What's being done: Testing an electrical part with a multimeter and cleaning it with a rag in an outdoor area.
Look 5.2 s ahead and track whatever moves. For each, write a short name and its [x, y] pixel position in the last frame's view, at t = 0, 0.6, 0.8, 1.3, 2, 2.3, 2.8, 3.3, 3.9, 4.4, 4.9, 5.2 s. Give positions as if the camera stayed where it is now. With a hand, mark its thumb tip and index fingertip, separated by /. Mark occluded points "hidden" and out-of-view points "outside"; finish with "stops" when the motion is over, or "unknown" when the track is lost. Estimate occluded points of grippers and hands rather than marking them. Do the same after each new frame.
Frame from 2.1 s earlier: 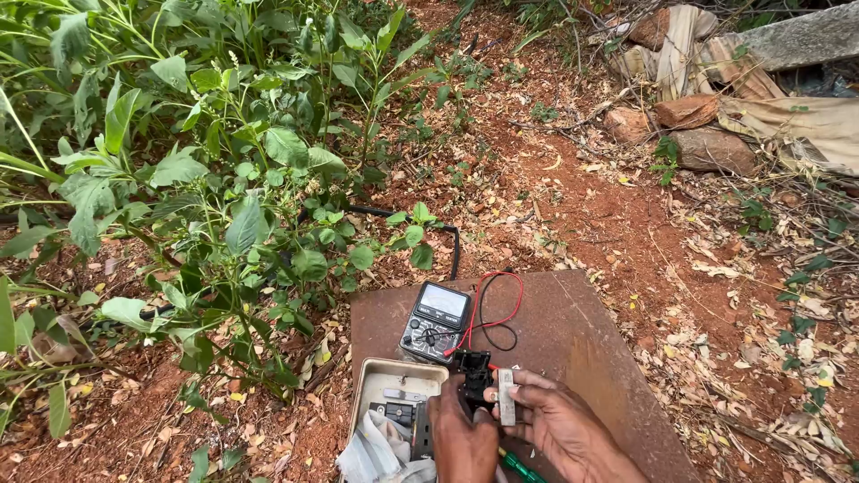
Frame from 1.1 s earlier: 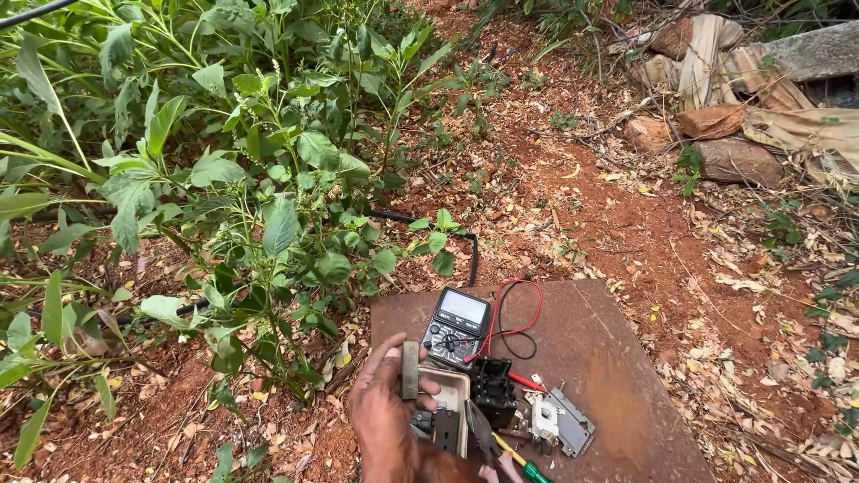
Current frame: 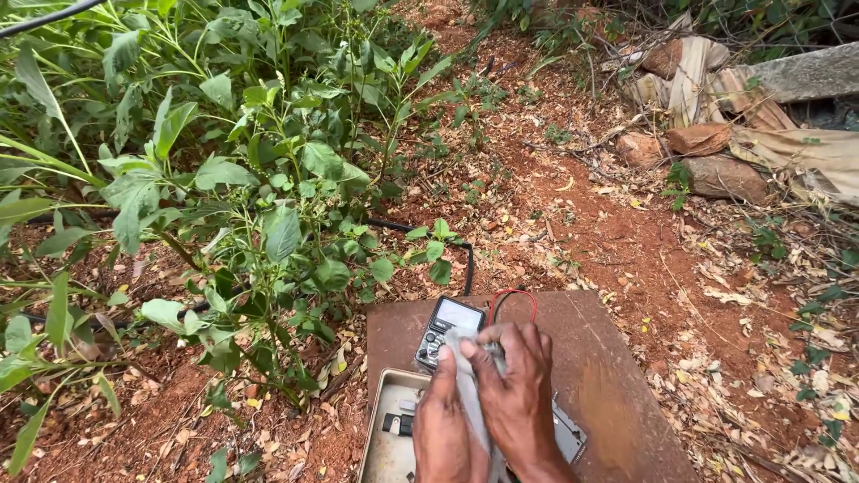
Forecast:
small grey metal core block: [458, 370] [471, 352] [469, 351] [467, 349] [462, 346] [457, 347] [447, 348] [459, 360] hidden hidden [469, 346] hidden
light grey rag: [470, 382] [475, 393] [489, 396] [484, 399] [472, 385] [472, 381] [487, 405] [480, 373] [462, 363] [460, 359] [495, 419] [490, 405]
left hand: [441, 352]/[475, 338] [424, 350]/[477, 337] [437, 346]/[493, 319] [425, 351]/[478, 325] [412, 345]/[468, 334] [421, 343]/[462, 323] [446, 357]/[447, 336] [432, 352]/[451, 345] [432, 351]/[457, 337] [424, 338]/[456, 322] [430, 337]/[477, 326] [434, 347]/[482, 335]
right hand: [471, 352]/[484, 346] [479, 386]/[490, 371] [469, 337]/[490, 332] [469, 344]/[491, 336] [469, 383]/[485, 364] [464, 340]/[481, 332] [484, 366]/[476, 348] [484, 364]/[490, 355] [475, 352]/[481, 343] [458, 348]/[461, 312] [468, 380]/[467, 329] [476, 352]/[477, 336]

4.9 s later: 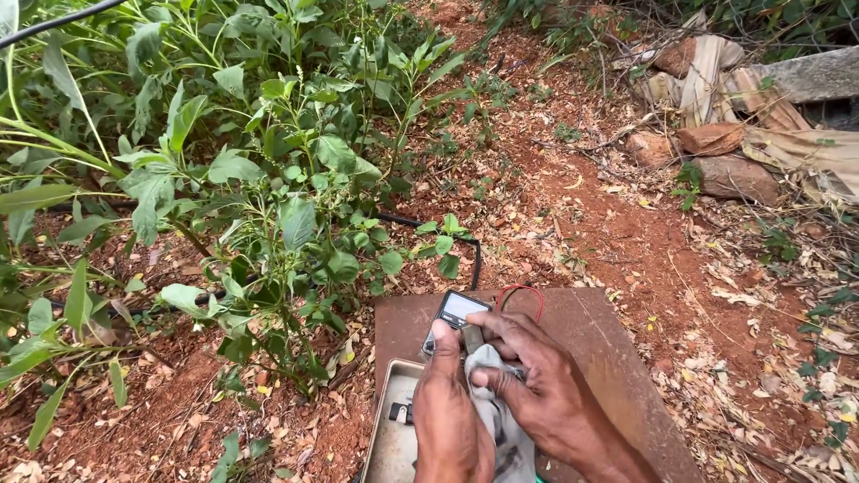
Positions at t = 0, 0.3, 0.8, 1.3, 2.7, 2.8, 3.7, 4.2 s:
light grey rag: [499, 409] [492, 396] [493, 393] [492, 395] [496, 405] [493, 414] [488, 402] [481, 369]
left hand: [434, 330]/[481, 321] [438, 340]/[485, 329] [435, 339]/[487, 324] [433, 338]/[493, 332] [432, 337]/[487, 330] [435, 334]/[488, 330] [448, 346]/[479, 326] [431, 339]/[450, 312]
right hand: [472, 373]/[471, 322] [480, 345]/[481, 330] [479, 347]/[478, 333] [471, 346]/[473, 328] [470, 355]/[468, 326] [465, 366]/[462, 324] [483, 329]/[484, 315] [498, 351]/[493, 336]

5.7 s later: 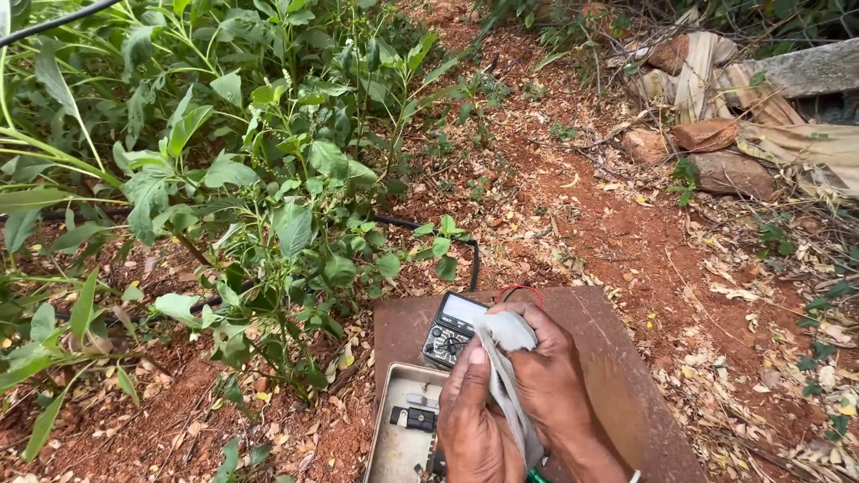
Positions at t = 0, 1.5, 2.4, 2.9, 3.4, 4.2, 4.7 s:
small grey metal core block: hidden hidden hidden hidden [484, 389] [469, 371] [457, 359]
light grey rag: [505, 369] [512, 358] [495, 355] [497, 362] [505, 360] [493, 405] [491, 357]
left hand: [473, 354]/[488, 328] [485, 355]/[497, 327] [452, 359]/[476, 319] [433, 365]/[488, 330] [435, 361]/[484, 328] [441, 343]/[461, 346] [430, 343]/[450, 337]
right hand: [495, 349]/[488, 320] [506, 327]/[500, 309] [492, 370]/[483, 346] [493, 375]/[481, 360] [504, 349]/[491, 339] [485, 385]/[487, 376] [504, 346]/[494, 331]

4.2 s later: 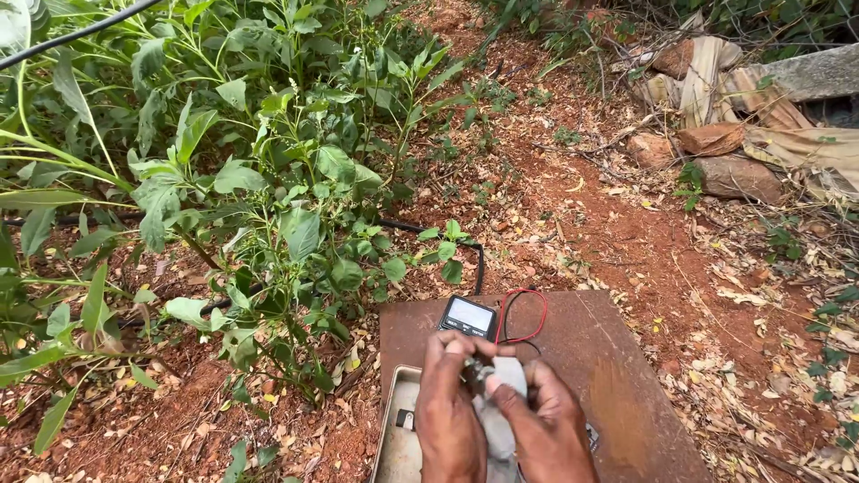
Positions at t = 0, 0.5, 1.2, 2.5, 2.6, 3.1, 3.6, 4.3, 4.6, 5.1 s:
small grey metal core block: [476, 373] [464, 360] hidden [443, 356] [436, 358] [474, 390] [476, 382] [446, 364] [439, 361] [451, 362]
light grey rag: [501, 407] [496, 357] [491, 377] [472, 377] [462, 395] [479, 465] stops
green-handled screwdriver with yellow shaft: hidden [531, 468] hidden hidden hidden hidden hidden [562, 413] [486, 425] [475, 417]
left hand: [449, 344]/[469, 348] [438, 344]/[457, 338] [439, 352]/[483, 351] [400, 351]/[448, 344] [379, 347]/[426, 342] [452, 358]/[467, 355] [432, 350]/[475, 350] [410, 345]/[428, 313] [401, 342]/[434, 342] [414, 346]/[442, 339]
right hand: [492, 387]/[494, 378] [512, 347]/[502, 333] [505, 381]/[500, 359] [483, 392]/[475, 362] [470, 409]/[462, 386] [535, 439]/[538, 437] [540, 469]/[535, 462] [556, 393]/[532, 367] [491, 431]/[479, 389] [480, 422]/[472, 377]

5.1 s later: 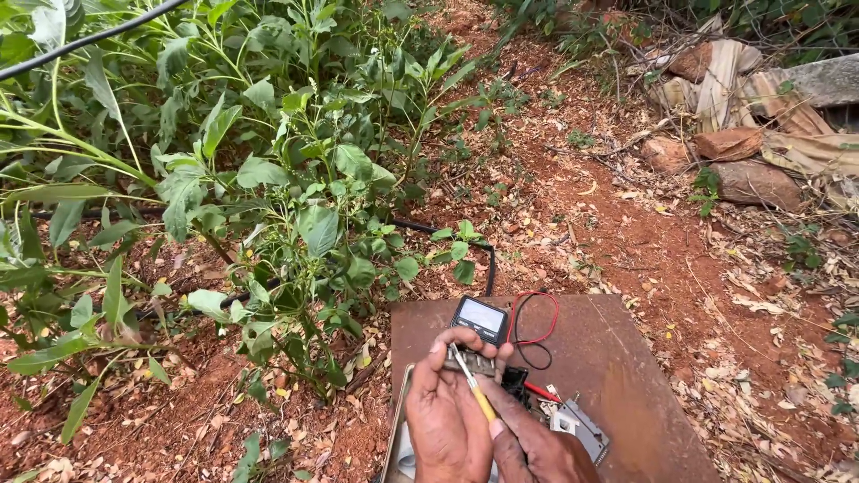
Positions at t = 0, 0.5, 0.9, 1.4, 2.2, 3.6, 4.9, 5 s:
small grey metal core block: [470, 361] [456, 362] [450, 366] [442, 365] [436, 367] stops
green-handled screwdriver with yellow shaft: [491, 417] [479, 430] [474, 428] [486, 439] [488, 445] [492, 429] [494, 424] [502, 416]
left hand: [434, 345]/[461, 338] [420, 347]/[443, 343] [414, 361]/[435, 352] [406, 364]/[425, 356] [402, 363]/[430, 330] [390, 366]/[430, 328] stops
right hand: [496, 422]/[488, 378] [494, 437]/[478, 389] [489, 442]/[472, 388] [499, 455]/[481, 412] [494, 448]/[473, 393] [494, 439]/[481, 381] [506, 440]/[487, 382] [514, 437]/[496, 386]

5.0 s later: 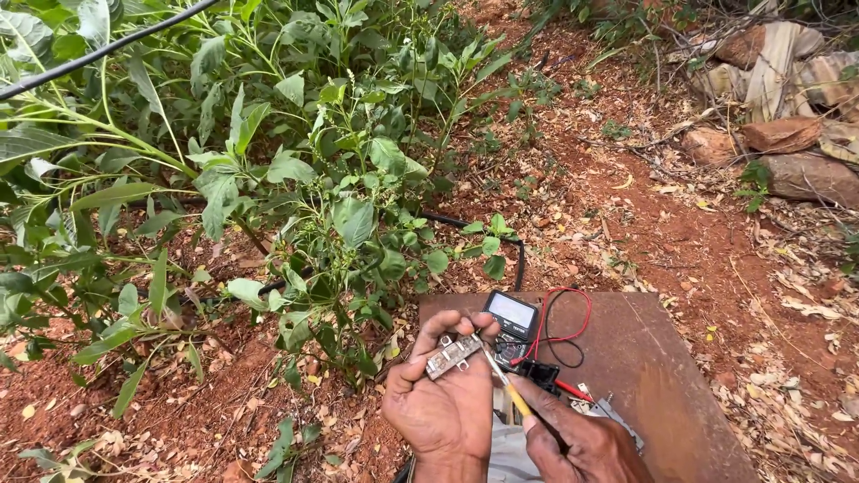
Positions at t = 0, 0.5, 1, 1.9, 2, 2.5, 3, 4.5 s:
light grey rag: [507, 453] [507, 453] [507, 453] [515, 461] [511, 465] [498, 459] [514, 438] [474, 397]
green-handled screwdriver with yellow shaft: [523, 409] [512, 413] [581, 369] [543, 446] [550, 444] [557, 419] [575, 418] [568, 454]
left hand: [414, 361]/[451, 315] [415, 362]/[457, 316] [431, 348]/[464, 326] [499, 458]/[508, 446] [491, 464]/[488, 451] [470, 446]/[462, 424] [478, 430]/[488, 415] [510, 411]/[527, 389]
right hand: [536, 431]/[517, 379] [528, 421]/[505, 366] [571, 382]/[556, 359] [521, 449]/[516, 441] [524, 455]/[516, 447] [544, 421]/[535, 416] [560, 393]/[549, 391] [568, 418]/[557, 397]

